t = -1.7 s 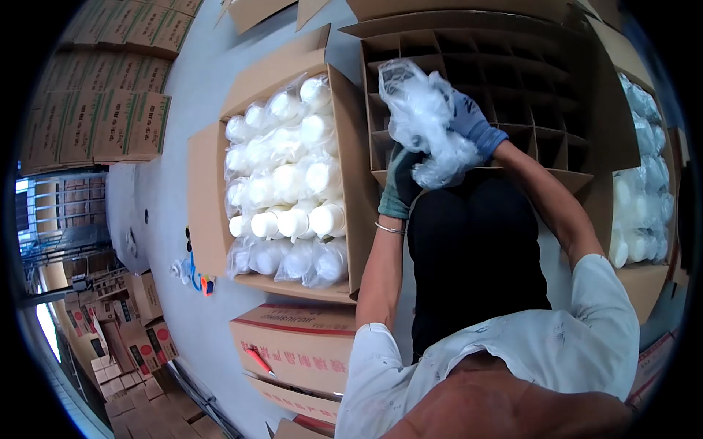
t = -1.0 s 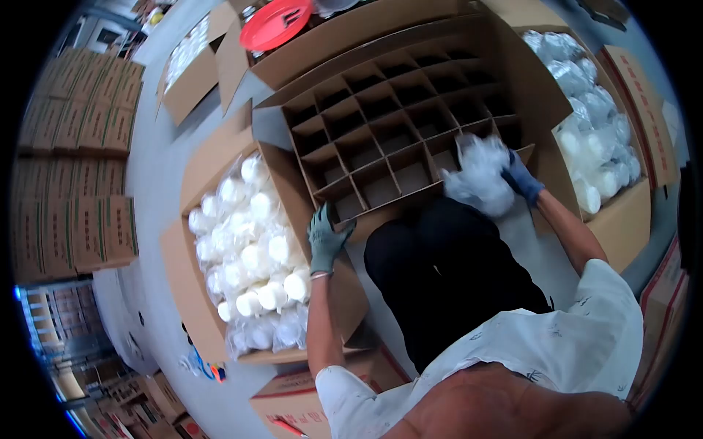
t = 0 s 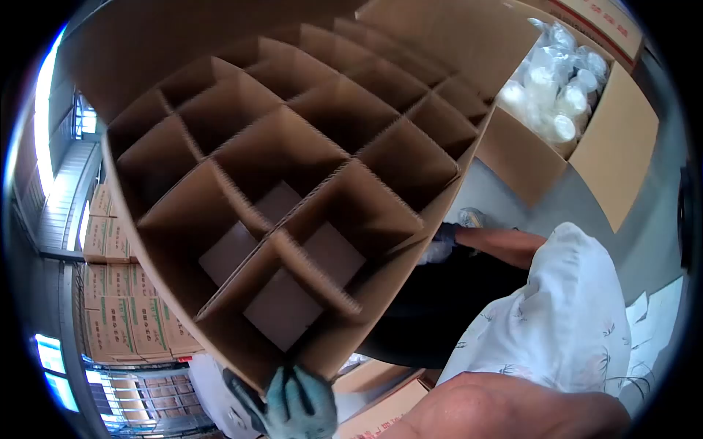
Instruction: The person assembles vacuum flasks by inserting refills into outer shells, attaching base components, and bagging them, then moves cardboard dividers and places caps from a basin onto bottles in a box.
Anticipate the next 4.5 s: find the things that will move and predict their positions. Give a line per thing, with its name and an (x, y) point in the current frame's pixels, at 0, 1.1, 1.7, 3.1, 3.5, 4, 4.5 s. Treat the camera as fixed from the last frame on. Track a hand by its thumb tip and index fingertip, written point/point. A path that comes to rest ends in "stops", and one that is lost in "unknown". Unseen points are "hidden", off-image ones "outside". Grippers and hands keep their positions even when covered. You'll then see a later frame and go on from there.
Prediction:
bundle of clear plastic bags: (436, 250) (580, 194) (584, 152) hidden hidden (655, 347) (638, 253)
empty cardboard box with dividers: (297, 176) (562, 35) (500, 7) (562, 109) (556, 130) (551, 122) (557, 117)
large white sheet: hidden (592, 98) (582, 16) hidden (667, 294) stops
right hand: (423, 237)/(410, 224) (578, 205)/(569, 180) (587, 103)/(580, 69) unknown

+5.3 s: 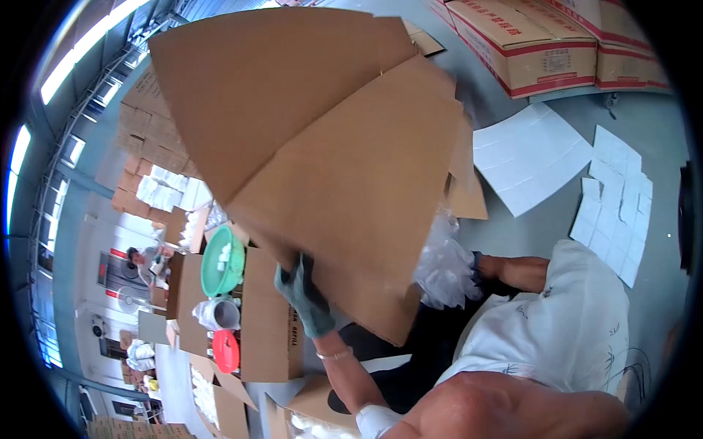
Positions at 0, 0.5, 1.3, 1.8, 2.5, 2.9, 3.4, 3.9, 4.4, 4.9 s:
bundle of clear plastic bags: (445, 263) (416, 34) (307, 314) (305, 337) (305, 337) (305, 337) (305, 337) hidden hidden hidden
empty cardboard box with dividers: (324, 165) (313, 41) hidden hidden hidden hidden hidden hidden hidden hidden
grey tube covered in plastic bags: (218, 314) (218, 314) (218, 314) (218, 314) (218, 314) (218, 314) (215, 315) (169, 270) (219, 200) (227, 199)
left hand: (301, 255)/(297, 244) (276, 98)/(277, 92) (377, 427)/(362, 437) (382, 428)/(375, 432) (369, 425)/(362, 434) (365, 423)/(359, 434) (366, 424)/(368, 434) (260, 393)/(260, 397) (243, 357)/(237, 356) (218, 301)/(212, 301)
right hand: (434, 268)/(416, 254) (404, 57)/(401, 44) (292, 315)/(286, 306) (300, 333)/(285, 320) (359, 346)/(367, 339) (323, 347)/(326, 344) (211, 311)/(202, 315) (163, 257)/(162, 248) (208, 180)/(211, 180) (220, 194)/(221, 184)

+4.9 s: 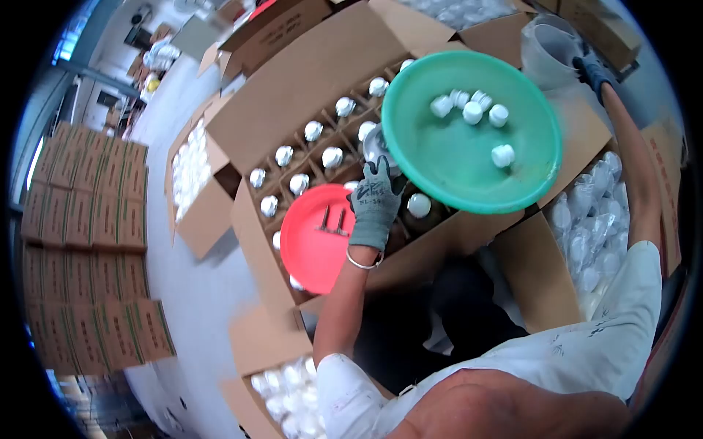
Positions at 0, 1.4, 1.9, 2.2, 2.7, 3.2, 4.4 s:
round metal base fixture: (378, 147) outside outside stops
round metal base fixture: hidden (363, 147) (384, 52) outside (485, 2) stops
green basin of white caps: (472, 132) (472, 132) (472, 132) (472, 132) (473, 133) (485, 103) (606, 149)
left hand: (401, 183)/(385, 164) (370, 178)/(371, 163) (383, 92)/(380, 66) (397, 130)/(377, 103) (396, 232)/(376, 197) (346, 344)/(330, 326) (323, 285)/(325, 266)
right hand: (573, 55)/(578, 46) outside (401, 25)/(392, 19) outside (555, 137)/(543, 137) (548, 169)/(530, 156) (607, 180)/(597, 174)

